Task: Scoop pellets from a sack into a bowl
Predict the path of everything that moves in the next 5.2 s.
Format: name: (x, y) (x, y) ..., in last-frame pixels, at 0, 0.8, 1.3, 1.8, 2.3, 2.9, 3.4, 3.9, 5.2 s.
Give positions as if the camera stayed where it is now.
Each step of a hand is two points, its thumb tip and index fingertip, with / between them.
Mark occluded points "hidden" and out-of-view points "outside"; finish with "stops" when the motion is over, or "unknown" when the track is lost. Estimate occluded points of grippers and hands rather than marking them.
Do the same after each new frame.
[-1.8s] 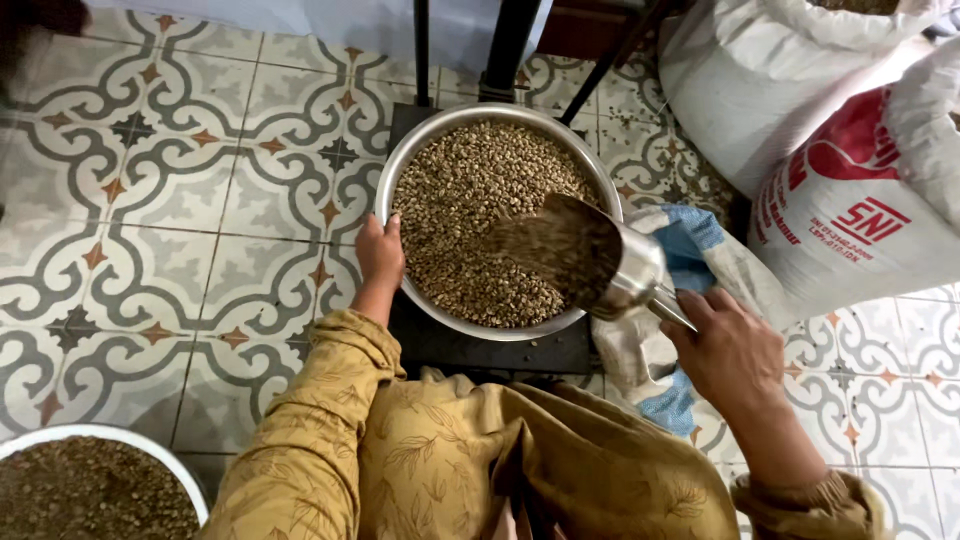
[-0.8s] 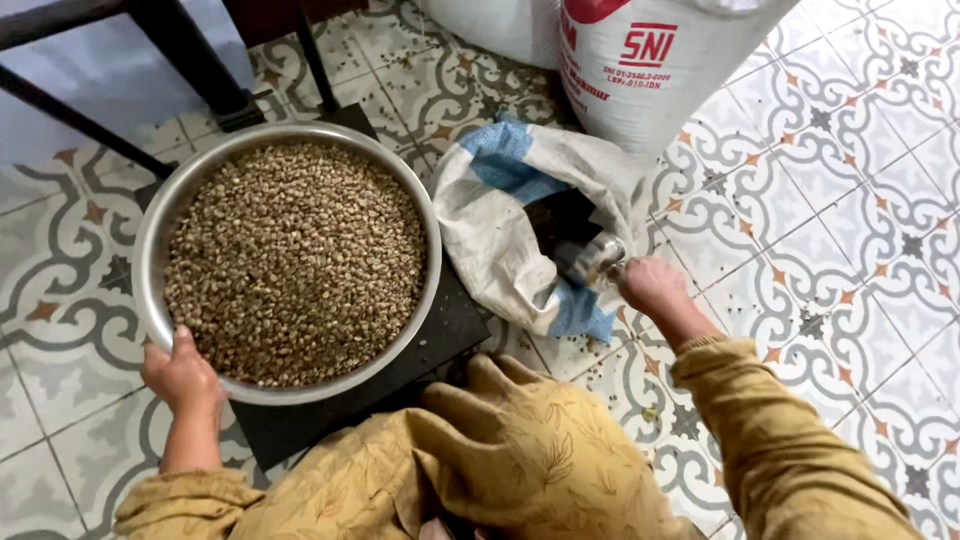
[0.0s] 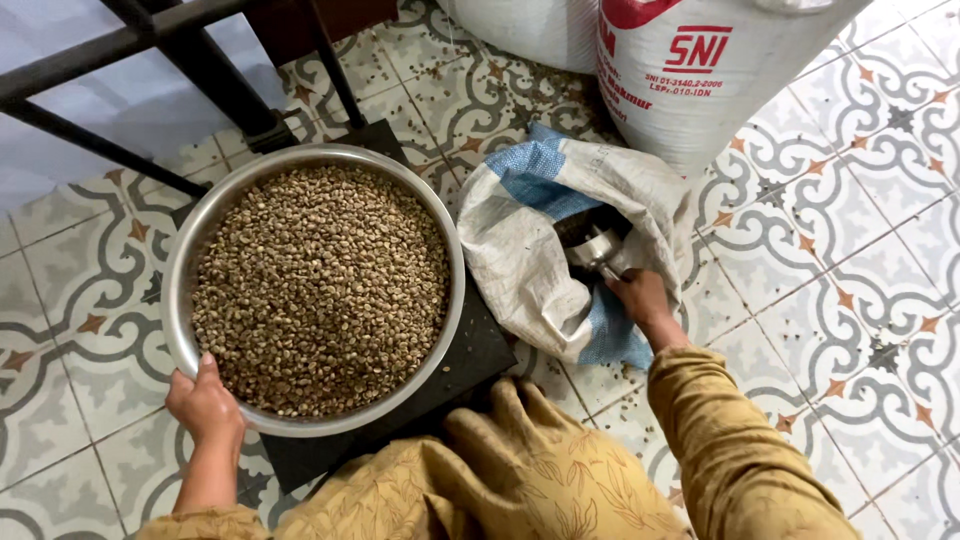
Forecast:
metal scoop: (591, 247) (555, 261) (326, 253) (324, 207) (620, 276) (615, 240) (603, 231) (628, 280) (271, 228)
left hand: (205, 356)/(210, 367) (219, 339)/(210, 347) (193, 347)/(188, 348) (205, 343)/(201, 352) (208, 345)/(212, 355) (196, 359)/(200, 377) (204, 358)/(198, 366) (215, 345)/(202, 353) (191, 351)/(189, 351)
right hand: (604, 278)/(617, 293) (638, 331)/(649, 325) (413, 281)/(439, 253) (439, 253)/(456, 222) (665, 314)/(694, 329) (622, 274)/(624, 278) (618, 268)/(620, 265) (663, 347)/(666, 353) (358, 253)/(386, 217)

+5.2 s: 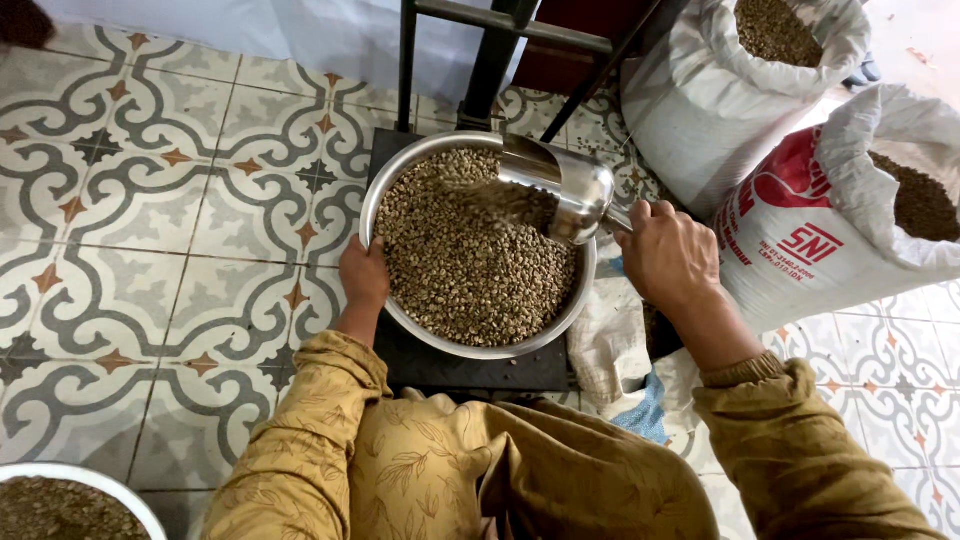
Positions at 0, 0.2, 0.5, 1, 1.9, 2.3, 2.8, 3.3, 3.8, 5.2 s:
metal scoop: (561, 189) (580, 197) (544, 223) (522, 260) (568, 243) (687, 262) (694, 379) (658, 336) (673, 347) (714, 347)
left hand: (378, 235)/(363, 235) (378, 234)/(359, 235) (381, 234)/(366, 236) (383, 234)/(360, 237) (381, 239)/(362, 240) (370, 236)/(344, 237) (363, 241)/(356, 253) (352, 245)/(349, 259) (360, 242)/(357, 259) (369, 238)/(361, 252)
right hand: (616, 236)/(642, 226) (639, 223)/(653, 238) (589, 261)/(605, 254) (585, 303)/(585, 273) (629, 282)/(639, 273) (747, 333)/(755, 326) (703, 390)/(717, 415) (655, 357)/(651, 375) (674, 383)/(668, 389) (761, 401)/(770, 423)

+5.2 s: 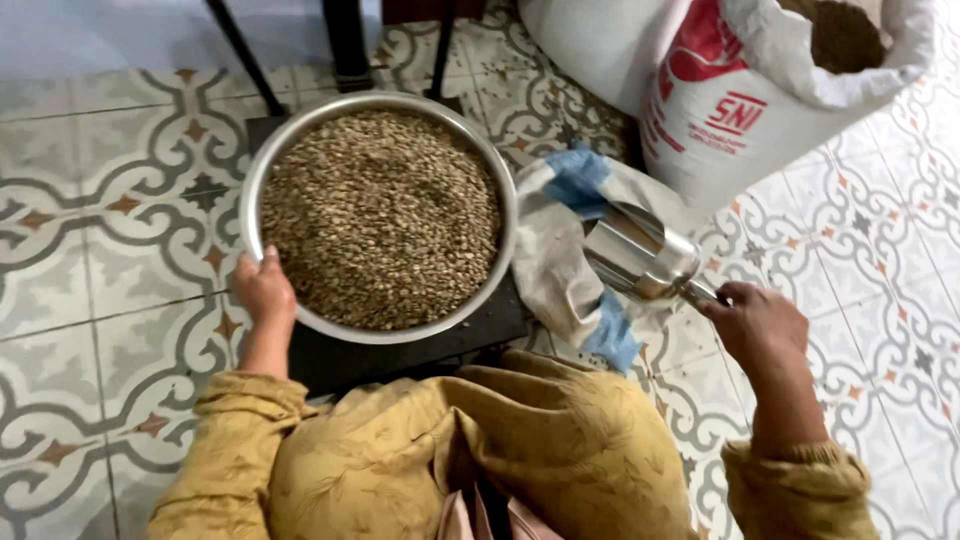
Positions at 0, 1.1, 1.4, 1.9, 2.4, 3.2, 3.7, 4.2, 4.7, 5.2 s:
metal scoop: (645, 255) (674, 247) (651, 241) (673, 280) (669, 268) (628, 260) (627, 272) (667, 293) (578, 257) (513, 164)
left hand: (269, 245)/(268, 261) (259, 253)/(260, 260) (256, 255)/(256, 263) (254, 253)/(255, 267) (255, 253)/(255, 260) (252, 256)/(255, 265) (254, 256)/(255, 268) (274, 246)/(251, 252) (276, 244)/(256, 249) (273, 243)/(262, 248)
right hand: (698, 297)/(712, 315) (710, 239)/(716, 255) (673, 242)/(680, 252) (705, 283)/(713, 284) (696, 273)/(706, 288) (639, 271)/(644, 282) (637, 292)/(642, 316) (698, 351)/(705, 367) (632, 309)/(645, 318) (577, 192)/(602, 200)

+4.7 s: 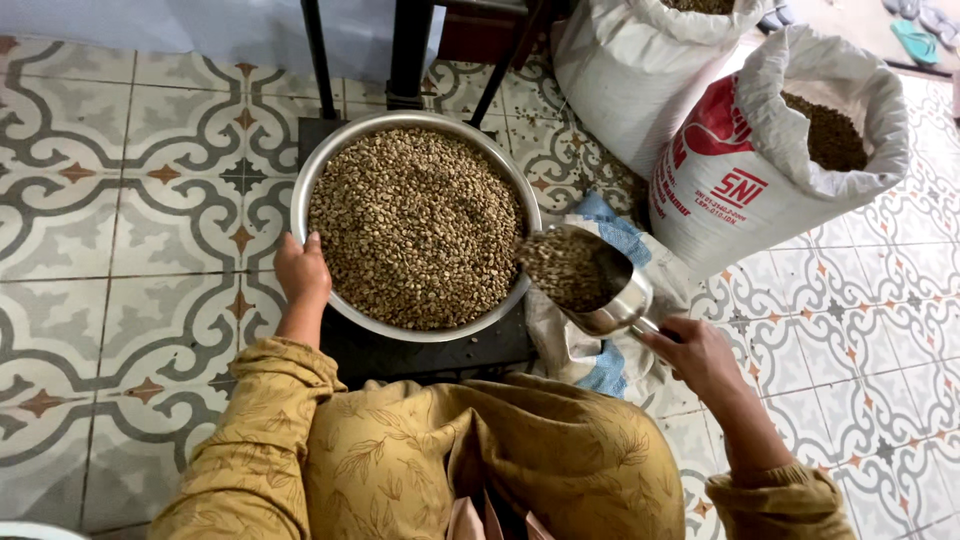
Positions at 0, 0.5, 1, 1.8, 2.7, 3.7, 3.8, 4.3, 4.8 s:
metal scoop: (597, 282) (554, 191) (573, 166) (652, 292) (634, 313) (654, 328) (657, 333) (665, 315) (530, 221)
left hand: (315, 230)/(294, 232) (316, 228)/(301, 231) (315, 229)/(303, 234) (294, 235)/(290, 244) (274, 241)/(271, 248) (300, 234)/(297, 241) (299, 232)/(296, 242) (307, 226)/(287, 229) (306, 226)/(293, 230)
right hand: (641, 334)/(650, 345) (608, 222)/(627, 234) (636, 207)/(665, 217) (671, 303)/(680, 309) (664, 325)/(670, 328) (676, 366)/(676, 386) (681, 378)/(681, 397) (696, 376)/(697, 391) (594, 257)/(610, 256)

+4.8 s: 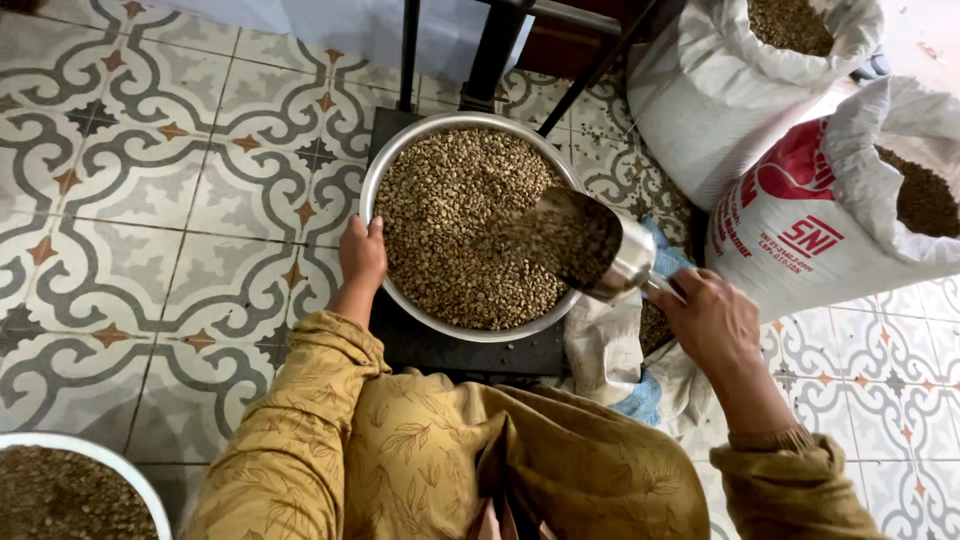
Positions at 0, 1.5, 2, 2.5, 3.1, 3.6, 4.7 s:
metal scoop: (597, 246) (686, 365) (662, 332) (688, 359) (685, 340) (543, 229) (688, 368)
left hand: (376, 217)/(362, 219) (347, 222)/(331, 239) (341, 222)/(323, 239) (358, 221)/(343, 234) (371, 218)/(357, 230) (371, 211)/(356, 213) (362, 217)/(348, 224)
right hand: (658, 292)/(674, 294) (690, 377)/(692, 406) (660, 357)/(659, 370) (693, 414)/(688, 422) (737, 418)/(733, 419) (609, 278)/(621, 277) (696, 388)/(709, 419)

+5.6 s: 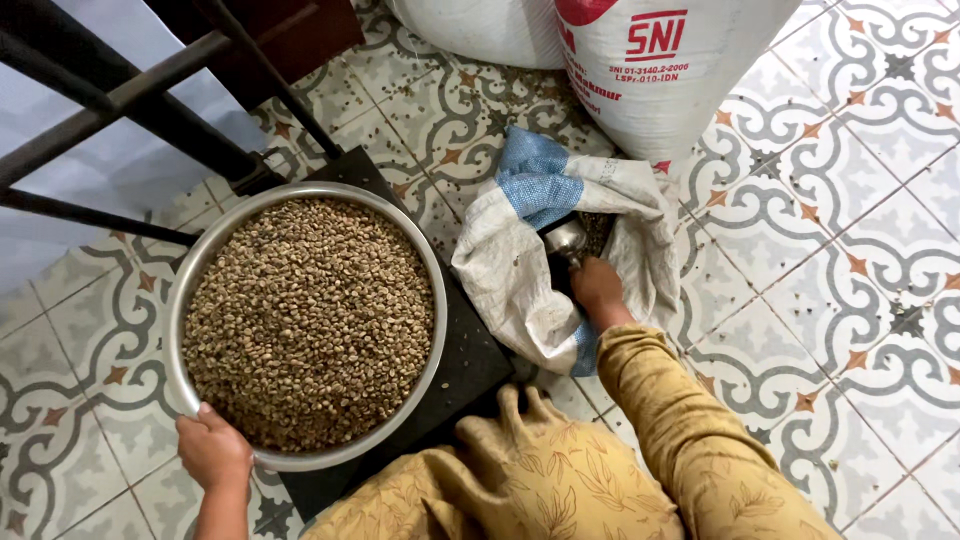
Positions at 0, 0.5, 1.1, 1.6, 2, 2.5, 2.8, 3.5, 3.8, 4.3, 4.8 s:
metal scoop: (564, 237) (599, 270) (508, 270) (287, 280) (304, 252) (601, 279) (604, 284) (568, 251) (591, 268) (604, 275) (354, 340)
left hand: (202, 405)/(206, 425) (210, 400)/(214, 414) (248, 382)/(231, 383) (227, 406)/(223, 397) (225, 399)/(215, 397) (236, 402)/(224, 401) (224, 417)/(219, 421) (221, 424)/(208, 433) (221, 423)/(212, 428) (243, 394)/(227, 395) (238, 390)/(226, 389)
right hand: (574, 269)/(585, 275) (635, 319)/(639, 319) (585, 339)/(593, 323) (363, 292)/(392, 285) (406, 280)/(430, 257) (622, 297)/(663, 313) (631, 298)/(642, 309) (584, 282)/(588, 281) (619, 300)/(620, 296) (677, 334)/(679, 317) (433, 366)/(439, 330)

